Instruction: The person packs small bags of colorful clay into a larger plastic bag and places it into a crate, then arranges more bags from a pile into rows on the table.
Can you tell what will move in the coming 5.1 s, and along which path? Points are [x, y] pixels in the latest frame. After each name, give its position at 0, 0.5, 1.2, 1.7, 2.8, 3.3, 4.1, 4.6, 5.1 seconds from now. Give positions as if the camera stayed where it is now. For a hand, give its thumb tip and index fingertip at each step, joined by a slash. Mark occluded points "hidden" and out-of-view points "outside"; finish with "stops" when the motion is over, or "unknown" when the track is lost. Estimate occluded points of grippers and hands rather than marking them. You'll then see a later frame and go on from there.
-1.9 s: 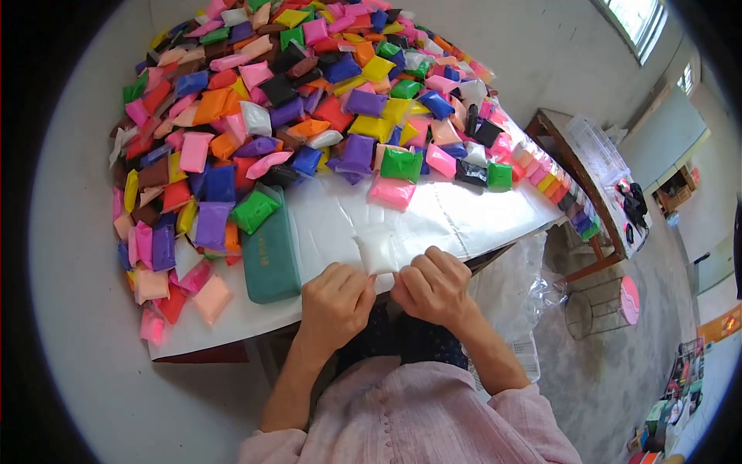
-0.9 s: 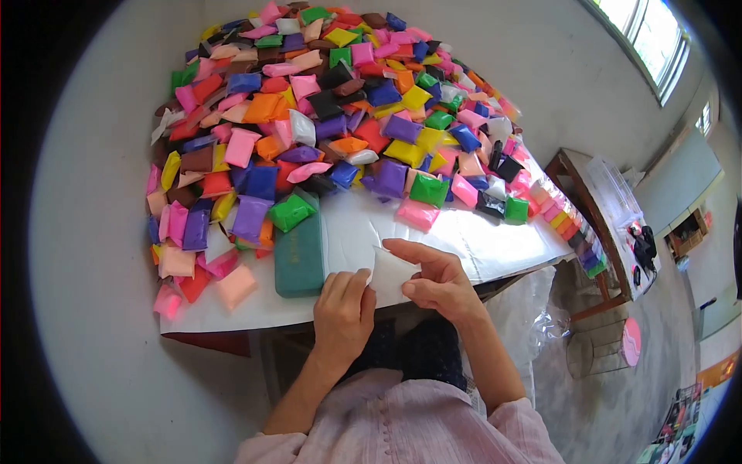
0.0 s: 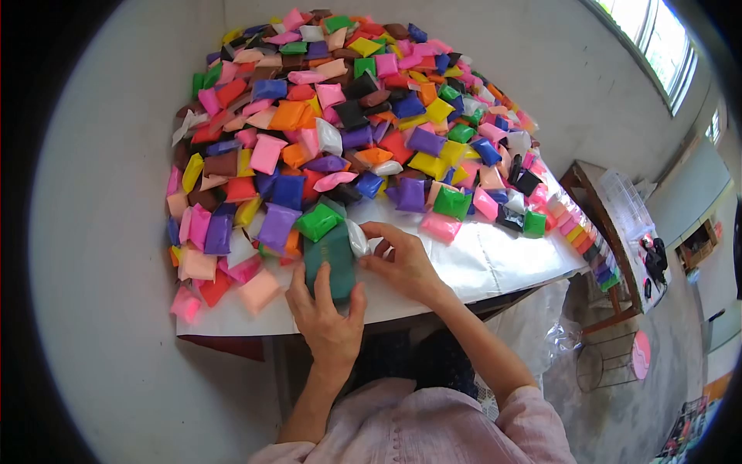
peach clay bag: [259, 291] [259, 291] [264, 286] [280, 297] [463, 279] [449, 278] [456, 281] [411, 238] [375, 232]
left hand: [356, 286]/[326, 265] [337, 300]/[311, 277] [264, 301]/[247, 277] [278, 315]/[266, 292] [441, 281]/[457, 264] [444, 301]/[436, 295] [440, 313]/[439, 308] [357, 266]/[354, 248] [348, 223]/[356, 196]
right hand: [362, 263]/[360, 228] [365, 260]/[368, 223] [365, 260]/[363, 217] [380, 263]/[387, 214] [473, 283]/[472, 267] [460, 297]/[471, 285] [443, 294]/[464, 280] [413, 258]/[415, 226] [380, 250]/[376, 223]

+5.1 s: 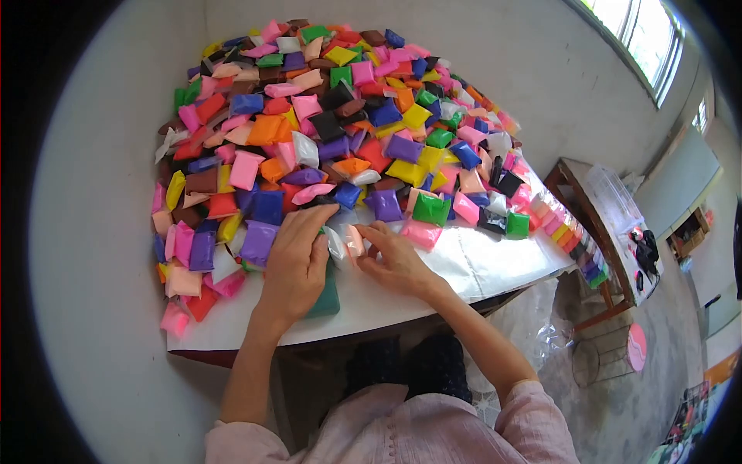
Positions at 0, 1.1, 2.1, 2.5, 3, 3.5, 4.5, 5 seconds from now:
light pink clay bag: [421, 234] [419, 231] [433, 272] [430, 271] [433, 274] [433, 278] [417, 253] [375, 231]
left hand: [324, 236]/[331, 209] [414, 308]/[423, 289] [418, 295]/[417, 270] [427, 294]/[423, 287] [424, 293]/[421, 289] [423, 298]/[421, 297] [407, 309]/[407, 294] [322, 305]/[324, 292]
right hand: [359, 260]/[355, 233] [420, 243]/[432, 227] [457, 288]/[459, 276] [449, 289]/[455, 282] [448, 293]/[456, 289] [444, 298]/[457, 298] [414, 260]/[415, 242] [377, 248]/[378, 221]

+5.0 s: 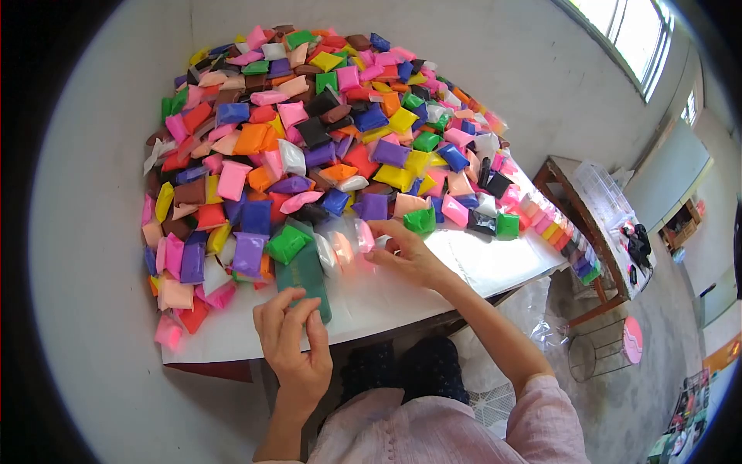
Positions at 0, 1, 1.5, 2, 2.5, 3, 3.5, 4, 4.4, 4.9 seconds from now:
hot pink clay bag: [292, 114] [292, 114] [292, 114] [292, 114] [292, 114] [292, 114] [292, 114] [290, 112] [307, 103] [430, 249]
green clay bag: [420, 220] [419, 219] [403, 216] stops
left hand: [313, 314]/[314, 301] [400, 315]/[406, 304] [414, 292]/[415, 286] [416, 292]/[416, 288] [417, 292]/[416, 287] [419, 290]/[418, 287] [419, 293]/[418, 287] [419, 297]/[417, 290] [417, 297]/[417, 289] [409, 292]/[403, 271]
right hand: [367, 255]/[366, 228] [400, 251]/[394, 226] [396, 234]/[375, 215] [442, 234]/[437, 224] [372, 177]/[371, 170] [401, 134]/[411, 140] [387, 130]/[401, 129] [293, 138]/[296, 136] [308, 104]/[311, 102] [442, 233]/[436, 227]

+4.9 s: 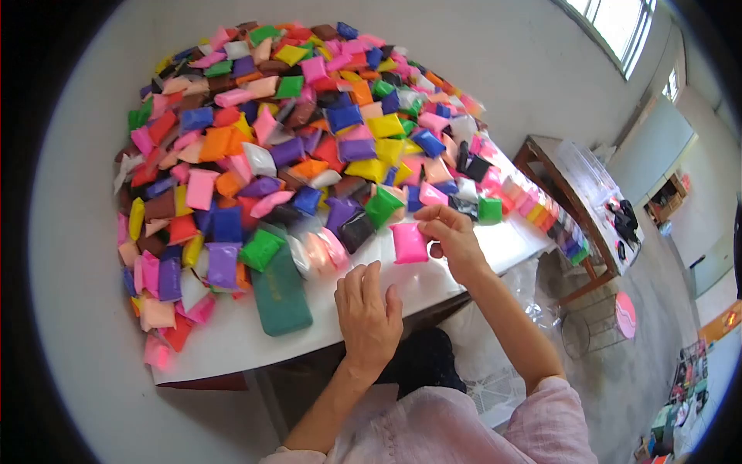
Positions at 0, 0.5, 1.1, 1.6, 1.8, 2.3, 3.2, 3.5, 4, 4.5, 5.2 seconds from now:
hot pink clay bag: [409, 242] [408, 269] [409, 266] [411, 271] [413, 276] [413, 276] [369, 246] [362, 242] [349, 239] [351, 246] [352, 249]
black clay bag: [355, 231] [355, 231] [355, 231] [355, 231] [355, 231] [399, 227] [437, 234] stops
green clay bag: [383, 206] [383, 206] [383, 206] [383, 206] [383, 206] [395, 210] [405, 216] stops
purple clay bag: [341, 213] [341, 213] [341, 213] [341, 213] [341, 213] [341, 213] [341, 213] [347, 212] [356, 209] [342, 209] [342, 209]
left hand: [390, 289]/[382, 268] [396, 286]/[391, 278] [399, 291]/[397, 286] [394, 296]/[393, 298] [397, 296]/[396, 292] [396, 295]/[394, 290] [324, 197]/[319, 203] [350, 206]/[335, 196] [357, 190]/[346, 174] [352, 219]/[355, 225] [351, 225]/[352, 233]
right hand: [421, 224]/[415, 219] [418, 253]/[421, 247] [420, 287]/[431, 281] [428, 290]/[433, 285] [413, 253]/[408, 237] [422, 242]/[409, 210] [371, 268]/[370, 227] [365, 264]/[362, 234] [357, 256]/[350, 223] [357, 260]/[353, 229] [359, 267]/[357, 239]

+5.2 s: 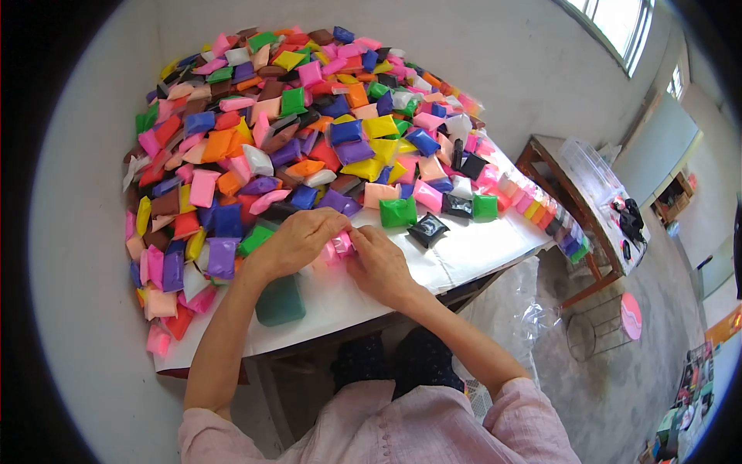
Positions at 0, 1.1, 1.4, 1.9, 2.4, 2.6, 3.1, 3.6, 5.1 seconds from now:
yellow clay bag: [384, 151] [384, 151] [384, 151] [384, 151] [407, 162] [405, 250] [397, 274] [397, 281] [355, 229]
left hand: [340, 219]/[343, 228] [398, 283]/[393, 280] [397, 286]/[391, 287] [398, 285]/[390, 287] [388, 277]/[388, 256] [383, 272]/[380, 247] [379, 291]/[376, 288] [385, 302]/[380, 302] [366, 300]/[363, 294]
right hand: [351, 261]/[349, 234] [387, 283]/[384, 242] [407, 246]/[402, 228] [409, 163]/[413, 158] [421, 162]/[415, 156] [413, 240]/[407, 230] [411, 292]/[419, 278] [408, 301]/[418, 301] [360, 248]/[355, 221]

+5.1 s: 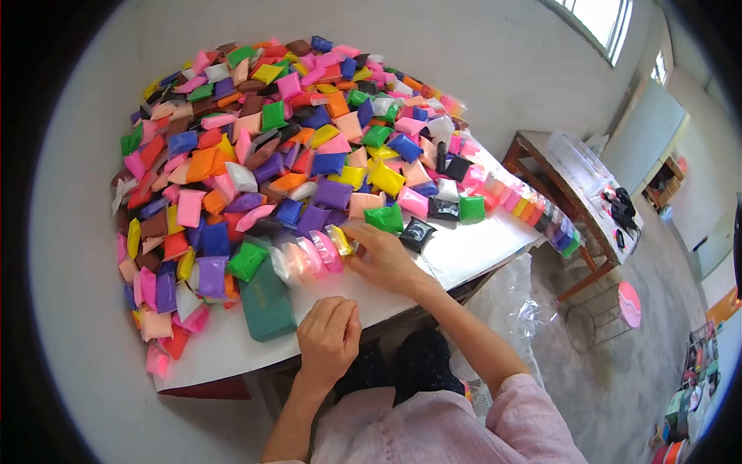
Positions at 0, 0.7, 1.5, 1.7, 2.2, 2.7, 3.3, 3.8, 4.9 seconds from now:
orange clay bag: [289, 182] [289, 182] [289, 182] [289, 182] [289, 182] [352, 213] [390, 285] [396, 286] [405, 291]
left hand: [356, 311]/[352, 305] [354, 313]/[354, 308] [378, 294]/[375, 293] [378, 294]/[375, 293] [378, 294]/[375, 291] [369, 289]/[362, 282] [385, 309]/[378, 304] [389, 312]/[387, 308] [386, 320]/[388, 317]
right hand: [347, 259]/[341, 232] [362, 268]/[362, 235] [411, 231]/[410, 225] [391, 197]/[392, 192] [311, 175]/[308, 165] [371, 222]/[359, 206] [405, 304]/[413, 291] [411, 301]/[419, 300] [400, 311]/[418, 289]

